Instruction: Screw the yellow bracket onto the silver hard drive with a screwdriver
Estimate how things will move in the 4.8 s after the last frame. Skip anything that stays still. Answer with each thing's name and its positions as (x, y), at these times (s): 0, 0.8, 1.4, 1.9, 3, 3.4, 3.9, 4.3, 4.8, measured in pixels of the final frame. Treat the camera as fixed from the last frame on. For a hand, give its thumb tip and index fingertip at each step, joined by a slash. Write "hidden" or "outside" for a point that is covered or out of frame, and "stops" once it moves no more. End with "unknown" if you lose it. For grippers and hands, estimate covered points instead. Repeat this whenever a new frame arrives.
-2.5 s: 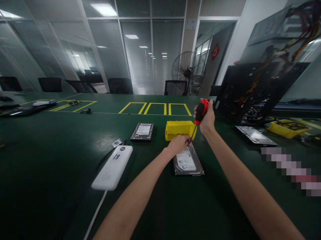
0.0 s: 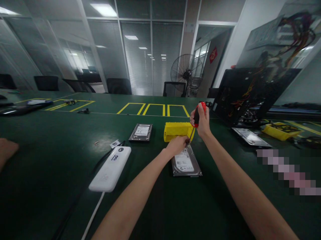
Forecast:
right hand: (199, 105)/(199, 109) (211, 102)/(196, 108) (207, 103)/(195, 106) (198, 105)/(195, 108) (204, 103)/(196, 108) (207, 102)/(194, 106) (209, 102)/(195, 108) (198, 105)/(199, 108) (205, 103)/(195, 106)

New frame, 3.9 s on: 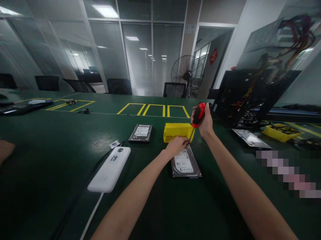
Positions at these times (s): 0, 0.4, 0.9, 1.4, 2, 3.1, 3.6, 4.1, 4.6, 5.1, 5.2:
right hand: (209, 104)/(194, 109) (197, 106)/(199, 109) (205, 104)/(195, 107) (206, 104)/(195, 107) (201, 105)/(200, 109) (202, 105)/(202, 110) (199, 106)/(203, 110) (198, 107)/(197, 109) (199, 106)/(193, 110) (200, 106)/(195, 111) (202, 105)/(195, 110)

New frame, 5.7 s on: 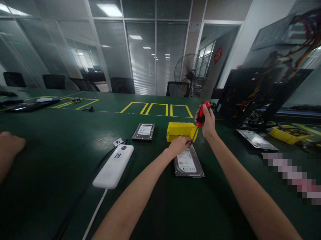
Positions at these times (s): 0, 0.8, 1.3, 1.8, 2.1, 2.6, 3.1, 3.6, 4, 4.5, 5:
left hand: (190, 142)/(192, 142) (190, 142)/(192, 141) (190, 142)/(193, 142) (190, 142)/(192, 141) (190, 142)/(192, 142) (189, 141)/(192, 133) stops
right hand: (204, 106)/(201, 107) (204, 106)/(204, 107) (210, 104)/(204, 109) (214, 103)/(197, 107) (205, 105)/(197, 107) (201, 106)/(199, 106) (203, 105)/(203, 107) (210, 104)/(203, 105) (203, 105)/(204, 106) (202, 105)/(204, 106) (211, 102)/(201, 106)

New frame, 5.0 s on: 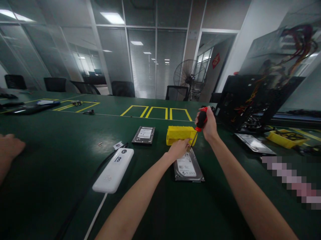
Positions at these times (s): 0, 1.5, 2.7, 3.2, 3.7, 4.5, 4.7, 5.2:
right hand: (210, 108)/(200, 111) (210, 108)/(203, 113) (209, 108)/(205, 113) (208, 108)/(200, 112) (205, 110)/(205, 111) (199, 112)/(203, 113) (204, 110)/(199, 111) (205, 110)/(200, 111)

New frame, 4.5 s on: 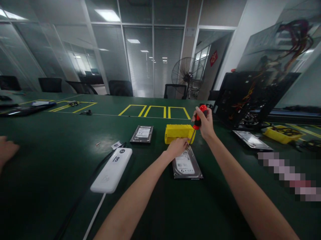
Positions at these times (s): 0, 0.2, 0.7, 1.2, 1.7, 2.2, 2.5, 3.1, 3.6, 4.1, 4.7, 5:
right hand: (197, 110)/(201, 111) (202, 108)/(197, 109) (203, 108)/(197, 109) (201, 109)/(198, 110) (200, 108)/(199, 112) (202, 108)/(198, 114) (207, 106)/(195, 112) (202, 108)/(196, 111) (203, 107)/(197, 112) (204, 108)/(200, 111) (204, 108)/(197, 108) (199, 109)/(200, 110)

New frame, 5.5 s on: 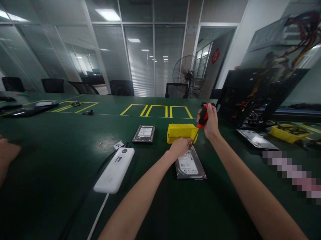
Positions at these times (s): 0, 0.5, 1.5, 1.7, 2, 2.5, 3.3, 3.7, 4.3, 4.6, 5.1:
right hand: (208, 106)/(206, 107) (210, 105)/(207, 107) (210, 105)/(201, 107) (207, 106)/(205, 108) (209, 105)/(203, 108) (209, 105)/(202, 109) (210, 105)/(200, 109) (206, 106)/(202, 110) (204, 107)/(203, 111) (210, 104)/(201, 109) (208, 105)/(198, 108)

